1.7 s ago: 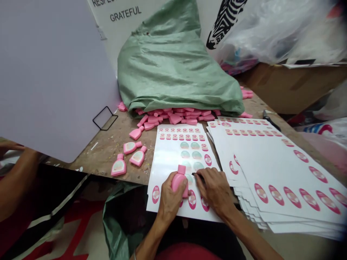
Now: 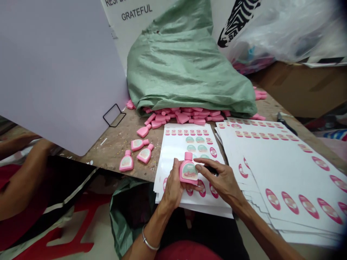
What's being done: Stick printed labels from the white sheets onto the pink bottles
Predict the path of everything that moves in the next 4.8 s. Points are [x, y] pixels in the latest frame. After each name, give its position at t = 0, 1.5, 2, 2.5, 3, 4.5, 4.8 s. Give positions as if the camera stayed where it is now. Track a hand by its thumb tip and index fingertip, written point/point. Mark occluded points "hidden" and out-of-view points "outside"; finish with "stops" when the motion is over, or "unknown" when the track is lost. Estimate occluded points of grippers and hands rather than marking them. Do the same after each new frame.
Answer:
pink bottle: [189, 170] [177, 178] [147, 156] [147, 158] stops
pink bottle: [143, 131] [143, 131] [140, 130] [155, 156] [201, 172] stops
black tweezers: [208, 168] [197, 155] [144, 128] [165, 152] [224, 166] [228, 165] [226, 168]
left hand: [177, 158]/[193, 161] [181, 175]/[184, 174] [146, 155]/[143, 148] [165, 156]/[166, 151] [206, 166]/[204, 169] [194, 159]/[201, 166] [190, 158]/[204, 165]
right hand: [197, 166]/[194, 161] [184, 159]/[188, 146] [149, 131]/[144, 126] [166, 147]/[157, 147] [220, 165]/[219, 165] [218, 163]/[223, 166] [216, 165]/[216, 156]

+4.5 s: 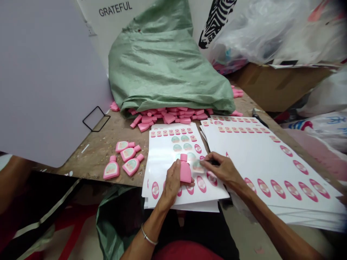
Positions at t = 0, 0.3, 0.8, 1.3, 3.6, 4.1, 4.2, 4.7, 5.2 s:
pink bottle: hidden hidden hidden hidden hidden hidden hidden [191, 165] [184, 158]
black tweezers: [211, 162] [209, 166] [203, 170] [203, 170] hidden [199, 148] [211, 155] [228, 151] [203, 150]
left hand: [179, 160]/[187, 165] [175, 159]/[189, 165] [174, 159]/[191, 162] [188, 168]/[193, 165] unknown
right hand: [203, 161]/[207, 163] [200, 164]/[199, 155] [193, 170]/[190, 165] [194, 170]/[192, 165] [184, 118]/[188, 117] [191, 142]/[197, 156] [203, 152]/[203, 166] [231, 154]/[227, 159] [201, 150]/[200, 151]

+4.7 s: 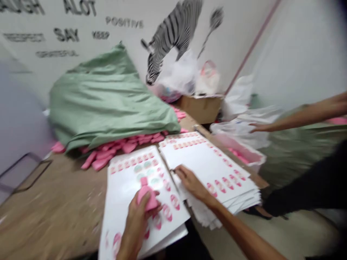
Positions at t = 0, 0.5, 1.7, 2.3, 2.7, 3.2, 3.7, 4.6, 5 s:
pink bottle: [146, 196] [143, 191] [146, 188] [144, 193] [143, 194] [141, 196] [122, 210] [96, 195] [96, 195]
pink bottle: hidden hidden hidden hidden hidden hidden hidden [122, 196] [129, 199]
black tweezers: [175, 170] [160, 175] [162, 176] [156, 186] [155, 187] [151, 186] [142, 165] [150, 179] [149, 184]
left hand: [150, 193]/[152, 194] [140, 183]/[145, 183] [142, 182]/[146, 182] [125, 188]/[145, 188] [124, 189]/[144, 188] [141, 197]/[144, 192] [116, 202]/[126, 204] [122, 189]/[127, 190] [130, 192]/[133, 191]
right hand: [176, 172]/[176, 178] [158, 175]/[158, 176] [154, 178]/[161, 177] [146, 190]/[145, 186] [144, 190]/[144, 187] [143, 188]/[148, 171] [132, 173]/[136, 164] [148, 178]/[148, 179] [147, 184]/[149, 186]

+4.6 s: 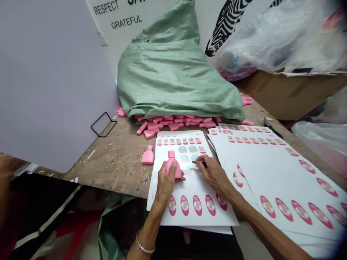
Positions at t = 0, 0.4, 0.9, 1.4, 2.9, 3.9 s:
pink bottle: [173, 167] [178, 172] [179, 172] [175, 173] [180, 175] [163, 180]
black tweezers: [200, 162] [198, 167] [201, 165] [207, 162] [197, 164] [190, 154]
left hand: [175, 162]/[177, 164] [181, 167]/[181, 166] [181, 167]/[181, 167] [169, 164]/[179, 167] [183, 175]/[186, 168] [160, 170]/[170, 175]
right hand: [198, 161]/[197, 162] [196, 166]/[197, 169] [195, 165]/[198, 164] [196, 160]/[202, 165] [193, 166]/[196, 154] [185, 155]/[185, 155]

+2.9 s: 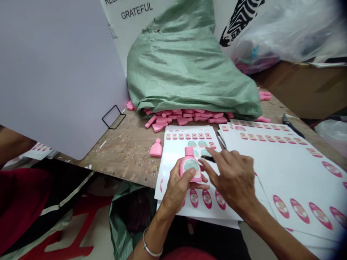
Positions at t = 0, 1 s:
pink bottle: [190, 168] [173, 171]
black tweezers: [208, 158] [201, 148]
left hand: [195, 167]/[197, 161] [170, 162]/[179, 167]
right hand: [204, 160]/[207, 148] [195, 148]/[195, 149]

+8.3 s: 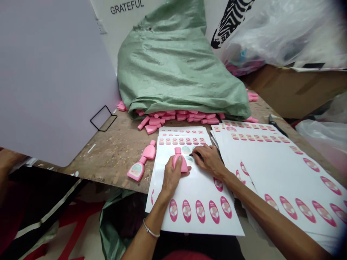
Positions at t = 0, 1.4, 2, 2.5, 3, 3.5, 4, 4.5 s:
black tweezers: [196, 155] [193, 154] [199, 160] [204, 150] [199, 169] [199, 168] [199, 167] [197, 161]
left hand: [182, 155]/[183, 156] [181, 155]/[182, 157] [180, 156]/[181, 157] [170, 155]/[178, 158] [166, 158]/[181, 158] [166, 159]/[182, 158] [174, 161]/[182, 159] [181, 169]/[184, 163]
right hand: [194, 154]/[193, 155] [193, 152]/[192, 153] [192, 160]/[196, 160] [192, 151]/[199, 154] [187, 168]/[185, 161] [187, 168]/[185, 164] [186, 167]/[185, 162] [198, 161]/[199, 150]

